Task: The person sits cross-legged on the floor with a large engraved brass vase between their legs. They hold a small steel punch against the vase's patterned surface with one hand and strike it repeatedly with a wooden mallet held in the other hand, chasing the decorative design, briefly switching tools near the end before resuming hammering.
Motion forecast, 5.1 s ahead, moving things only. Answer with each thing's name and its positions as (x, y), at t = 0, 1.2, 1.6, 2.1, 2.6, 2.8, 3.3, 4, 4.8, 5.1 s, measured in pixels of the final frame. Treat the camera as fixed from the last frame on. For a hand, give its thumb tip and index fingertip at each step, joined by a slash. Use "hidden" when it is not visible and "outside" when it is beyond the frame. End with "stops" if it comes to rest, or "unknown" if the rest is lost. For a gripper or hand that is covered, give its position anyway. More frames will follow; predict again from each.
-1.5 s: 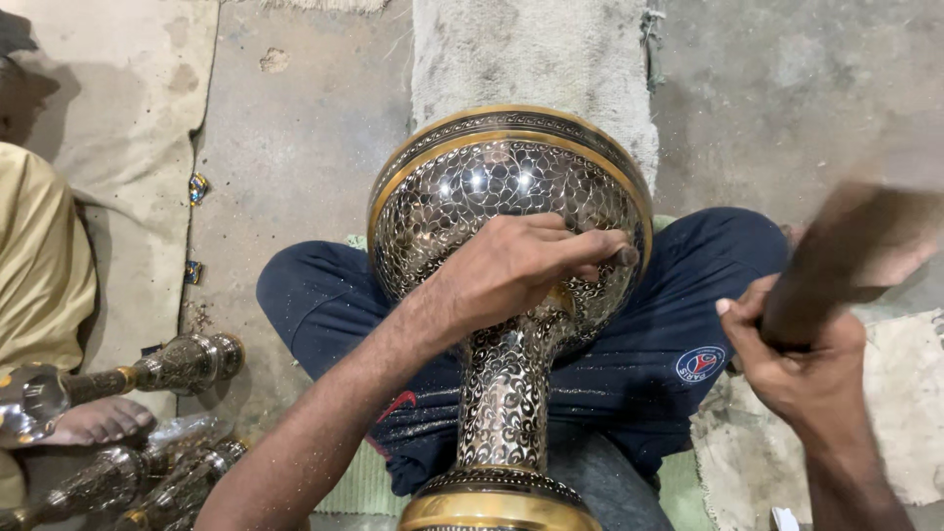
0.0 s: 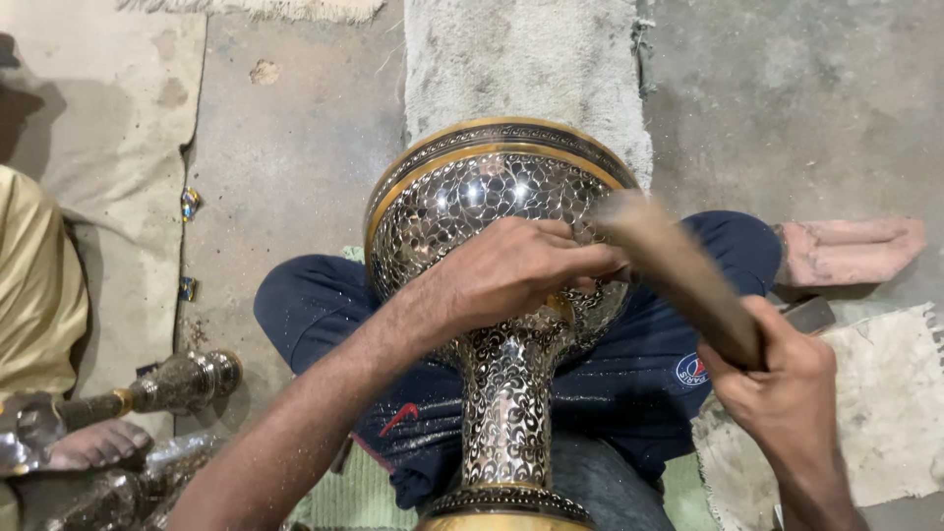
wooden stick mallet: (681, 280) (746, 302) (699, 302) (753, 315) (847, 348) (847, 356) (669, 295) (659, 287) (665, 244) (706, 222)
small steel punch: (611, 271) (624, 278) (624, 279) (627, 279) (629, 278) (629, 279) (592, 237) (529, 167) (609, 248) (607, 244)
left hand: (586, 294)/(628, 260) (582, 296)/(629, 263) (581, 294)/(633, 265) (579, 293)/(632, 266) (586, 286)/(640, 265) (580, 295)/(636, 264) (580, 301)/(641, 267) (530, 204)/(548, 163) (576, 282)/(610, 230) (577, 266)/(607, 223)
right hand: (700, 335)/(718, 327) (688, 349)/(704, 342) (688, 349)/(707, 341) (682, 348)/(701, 345) (686, 351)/(707, 354) (684, 347)/(704, 347) (675, 343)/(698, 339) (660, 352)/(674, 341) (695, 325)/(709, 302) (737, 310)/(750, 288)

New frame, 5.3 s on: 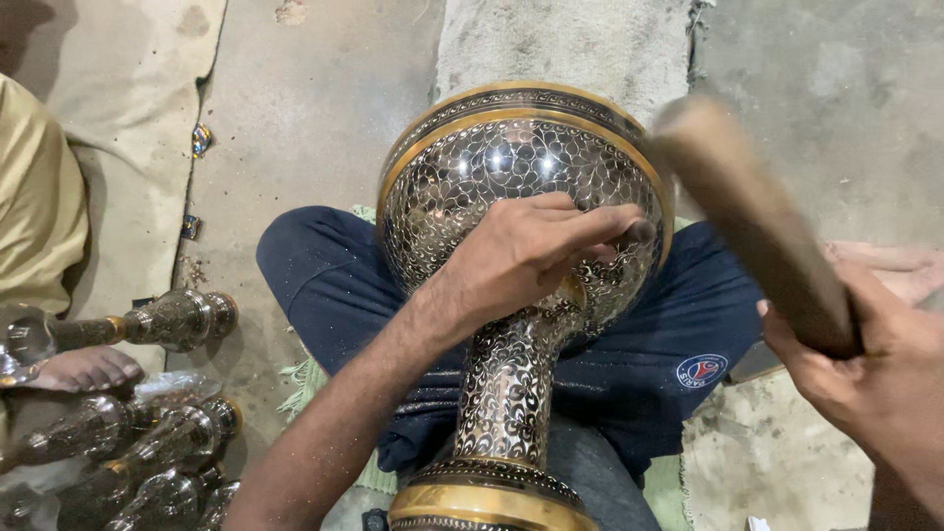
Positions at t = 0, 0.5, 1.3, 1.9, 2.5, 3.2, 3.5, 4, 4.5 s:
wooden stick mallet: (755, 221) (844, 212) (682, 243) (782, 211) (826, 252) (729, 288) (703, 256) (886, 199) (729, 229)
small steel punch: (633, 233) (631, 234) (560, 206) (501, 183) (253, 212) (649, 213) (646, 227) (639, 216) hidden
left hand: (595, 254)/(638, 209) (595, 254)/(635, 214) (588, 254)/(633, 215) (508, 210)/(516, 180) (283, 226)/(270, 205) (632, 238)/(665, 207) (599, 251)/(645, 198) (605, 237)/(638, 196) (605, 231)/(642, 205)
right hand: (760, 324)/(782, 304) (743, 310)/(766, 281) (730, 307)/(757, 294) (754, 297)/(779, 284) (705, 316)/(724, 309) (688, 365)/(701, 347) (718, 331)/(730, 313) (777, 263)/(789, 259) (789, 272)/(795, 254)

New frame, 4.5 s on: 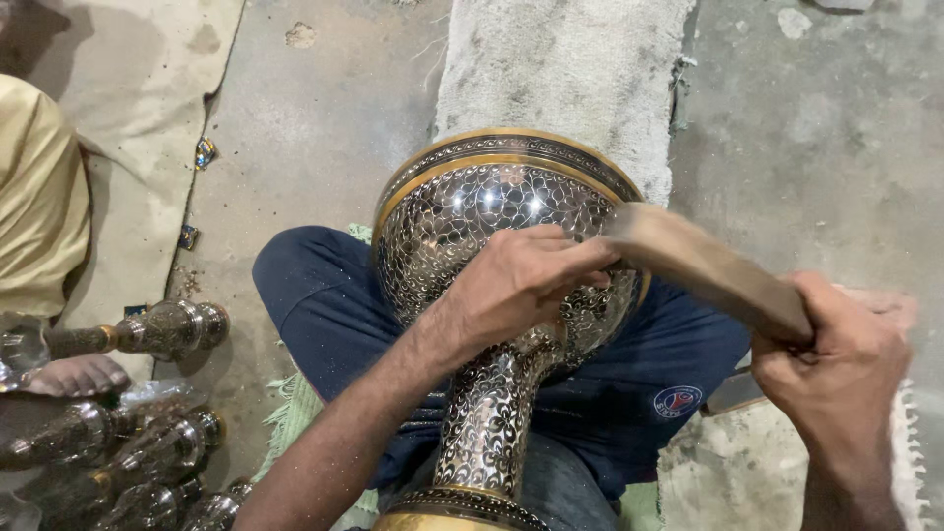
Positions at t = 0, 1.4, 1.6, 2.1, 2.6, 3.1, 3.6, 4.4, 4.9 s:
wooden stick mallet: (708, 270) (699, 301) (744, 311) (814, 329) (731, 272) (792, 281) (772, 287) (713, 273) (687, 284)
small steel punch: hidden (619, 287) (639, 291) (596, 214) (635, 262) (633, 267) (638, 267) (640, 268) (656, 283)
left hand: (591, 268)/(626, 246) (594, 304)/(652, 270) (584, 324)/(651, 273) (586, 241)/(606, 204) (607, 284)/(639, 247) (595, 282)/(641, 250) (600, 280)/(644, 252) (603, 286)/(644, 258) (616, 281)/(664, 268)
right hand: (762, 315)/(768, 298) (721, 340)/(738, 335) (730, 343)/(759, 314) (702, 338)/(720, 329) (703, 355)/(718, 331) (734, 337)/(748, 322) (721, 333)/(736, 316) (713, 343)/(729, 328) (699, 343)/(710, 327)

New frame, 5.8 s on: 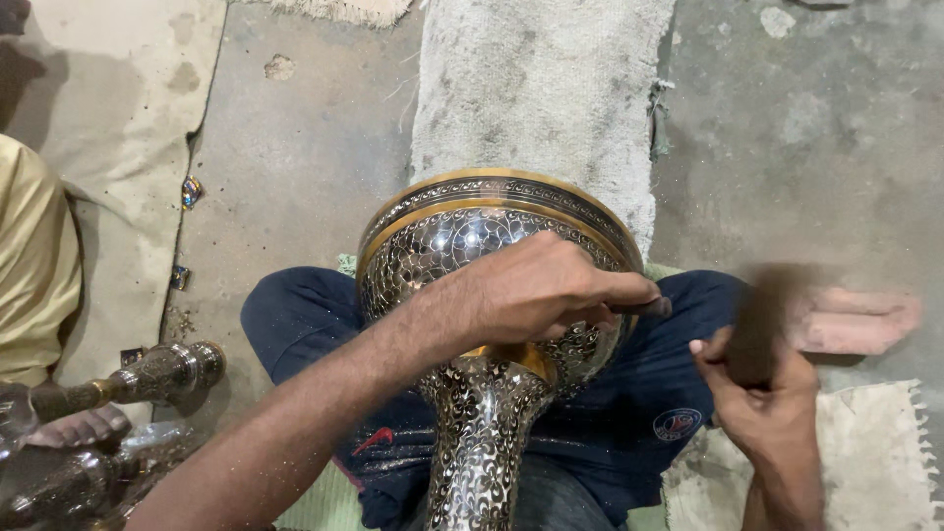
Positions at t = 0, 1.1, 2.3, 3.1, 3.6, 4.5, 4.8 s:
wooden stick mallet: (764, 322) (841, 329) (792, 334) (868, 468) (836, 460) (738, 435) (756, 131)
small steel punch: (646, 307) (649, 307) (659, 297) (281, 365) (326, 501) (329, 362) (387, 294)
left hand: (609, 307)/(656, 294) (615, 323)/(655, 300) (631, 320)/(658, 287) (319, 357)/(305, 342) (356, 528)/(342, 496) (353, 362)/(346, 349) (410, 306)/(389, 279)
right hand: (699, 347)/(716, 345) (698, 352)/(720, 352) (752, 352)/(768, 332) (724, 375)/(743, 376) (762, 444)/(791, 469) (681, 404)/(714, 355) (735, 284)/(731, 242)

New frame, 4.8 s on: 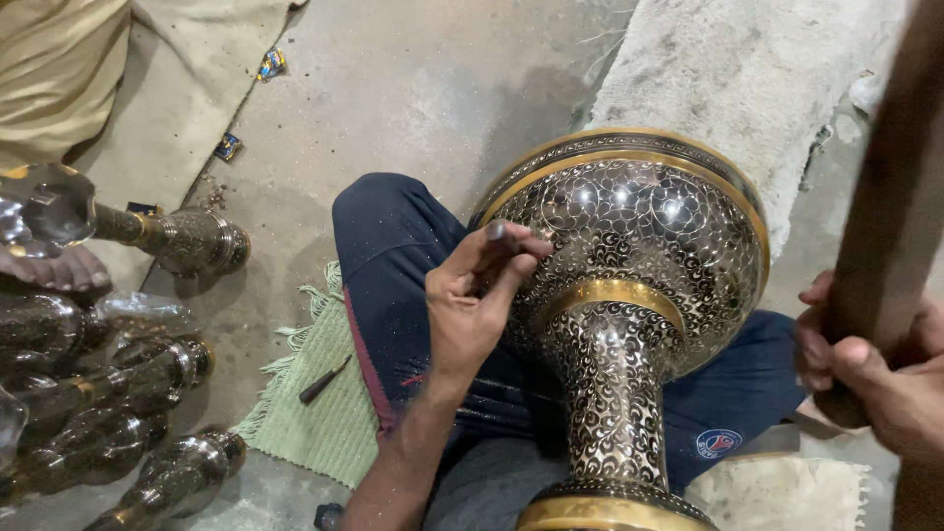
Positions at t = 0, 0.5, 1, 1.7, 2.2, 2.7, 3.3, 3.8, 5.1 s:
wooden stick mallet: (892, 207) (683, 221) (609, 235) (488, 284) (540, 279) (571, 256) (629, 208) (744, 445) (884, 398)
small steel punch: (509, 239) (537, 267) (526, 287) hidden hidden (499, 294) (491, 315) (436, 432) (585, 217)
left hand: (526, 259)/(519, 225) (560, 274)/(541, 240) (549, 283)/(536, 264) (523, 300)/(512, 299) (517, 308)/(507, 292) (528, 292)/(516, 273) (523, 322)/(498, 300) (473, 442)/(440, 405) (599, 247)/(611, 201)
right hand: (823, 334)/(822, 297) (774, 280)/(779, 231) (740, 231)/(746, 222) (689, 265)/(692, 239) (702, 275)/(704, 251) (736, 251)/(745, 240) (761, 252)/(758, 229) (814, 454)/(809, 459) (808, 406)/(795, 412)

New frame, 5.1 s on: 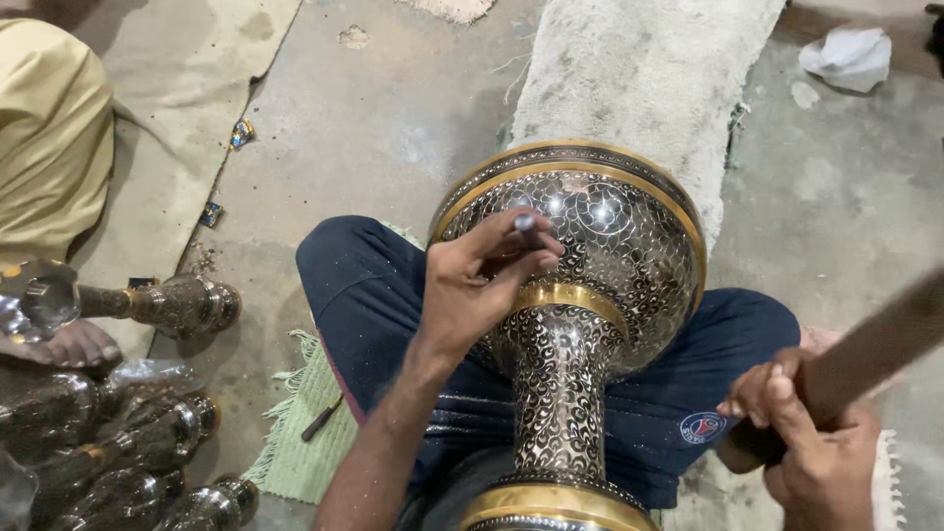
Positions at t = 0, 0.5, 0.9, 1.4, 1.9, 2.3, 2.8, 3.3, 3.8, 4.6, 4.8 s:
wooden stick mallet: (853, 361) (732, 291) (752, 263) (729, 226) (688, 268) (666, 256) (762, 201) (680, 255) (673, 251) (680, 240) (689, 245)
small steel punch: (525, 232) (600, 245) (604, 252) (601, 253) (600, 253) (600, 253) (600, 252) (602, 253) (601, 256) (607, 255) (609, 256)
left hand: (545, 256)/(544, 213) (604, 272)/(612, 230) (606, 273)/(611, 228) (606, 275)/(608, 230) (602, 276)/(608, 233) (598, 268)/(605, 238) (599, 270)/(604, 241) (603, 270)/(609, 222) (599, 273)/(615, 239) (598, 277)/(619, 240) (601, 279)/(619, 246)
right hand: (780, 380)/(773, 388) (763, 382)/(786, 334) (818, 342)/(832, 287) (817, 347)/(803, 303) (787, 339)/(795, 296) (776, 349)/(783, 309) (757, 336)/(791, 324) (748, 342)/(765, 306) (747, 347)/(770, 317) (740, 340)/(760, 310) (744, 351)/(763, 323)

